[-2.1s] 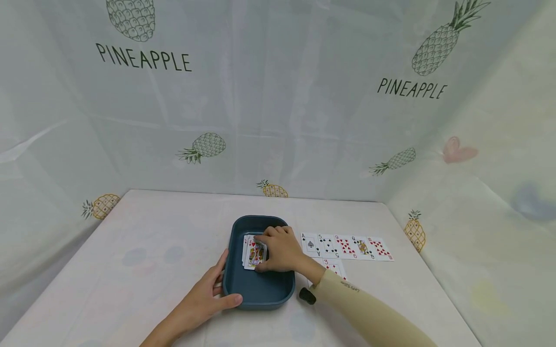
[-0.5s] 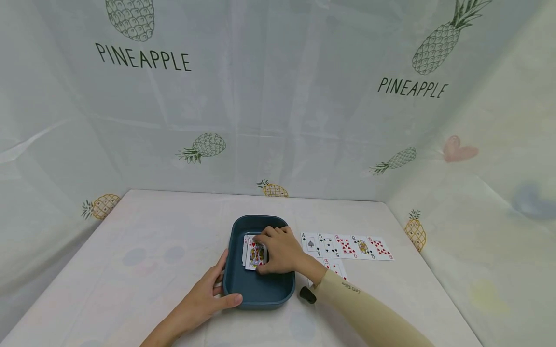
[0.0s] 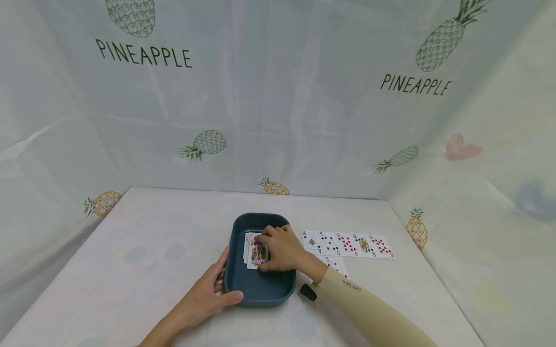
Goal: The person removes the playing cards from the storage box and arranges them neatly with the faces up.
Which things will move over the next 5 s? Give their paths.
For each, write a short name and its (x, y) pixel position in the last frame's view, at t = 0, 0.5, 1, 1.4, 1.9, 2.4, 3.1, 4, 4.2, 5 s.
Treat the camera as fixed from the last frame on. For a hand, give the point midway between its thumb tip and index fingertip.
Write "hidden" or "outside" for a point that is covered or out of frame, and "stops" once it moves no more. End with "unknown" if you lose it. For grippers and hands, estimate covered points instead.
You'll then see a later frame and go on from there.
king of hearts playing card: (258, 254) (258, 258) (262, 259) (261, 260) (259, 256) (286, 245) (346, 260) (358, 269) stops
right hand: (256, 256) (256, 262) (259, 263) (258, 262) (256, 258) (284, 248) (347, 264) (359, 277) stops

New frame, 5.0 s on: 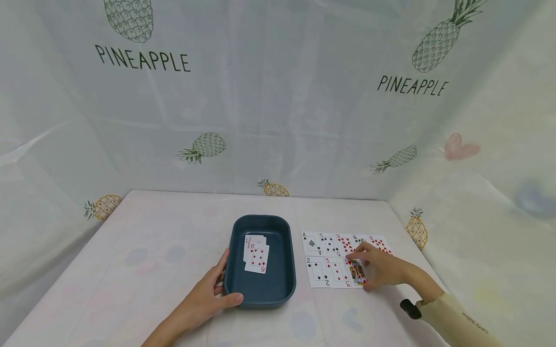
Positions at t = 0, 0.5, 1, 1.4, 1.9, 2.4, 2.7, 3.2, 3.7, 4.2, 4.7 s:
right hand: (359, 278) (352, 263) (309, 238) (270, 239) (255, 253) (255, 261) stops

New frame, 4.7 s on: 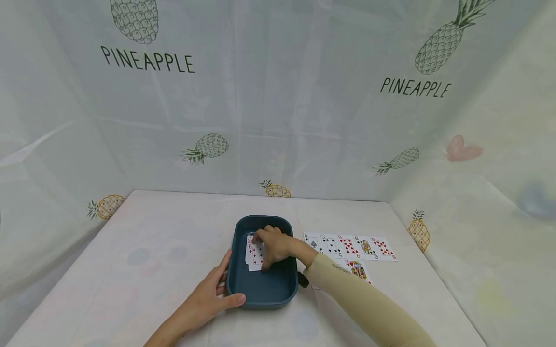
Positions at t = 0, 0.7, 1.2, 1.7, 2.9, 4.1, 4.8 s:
six of diamonds playing card: (258, 256) (257, 259) (257, 256) (289, 245) (380, 272) stops
right hand: (257, 260) (256, 262) (256, 258) (289, 247) (382, 277) (382, 281) (354, 252)

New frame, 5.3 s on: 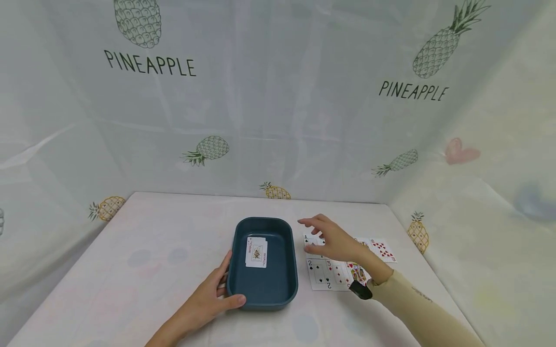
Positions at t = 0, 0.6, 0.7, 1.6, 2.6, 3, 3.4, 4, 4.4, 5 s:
joker playing card: (257, 254) (257, 254) (257, 254) (258, 253) (258, 254) (256, 257) (258, 258) (271, 250) (306, 247) (368, 261)
right hand: (302, 238) (264, 241) (260, 242) (252, 253) (256, 259) (254, 260) (255, 262) (270, 253) (305, 251) (371, 266)

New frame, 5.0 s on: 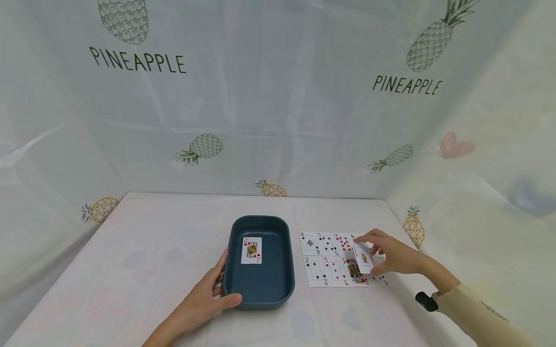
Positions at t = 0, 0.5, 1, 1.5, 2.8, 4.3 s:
joker playing card: (364, 257) (390, 264) (394, 270) stops
right hand: (367, 262) (393, 269) (398, 277) (398, 278) (365, 252) (253, 240)

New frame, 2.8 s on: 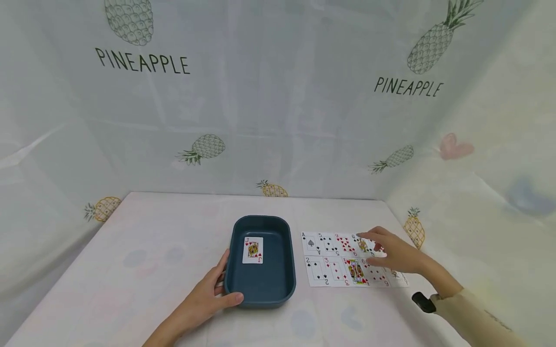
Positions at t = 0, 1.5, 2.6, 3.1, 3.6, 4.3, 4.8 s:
right hand: (366, 252) (254, 239) (250, 253) (250, 256) stops

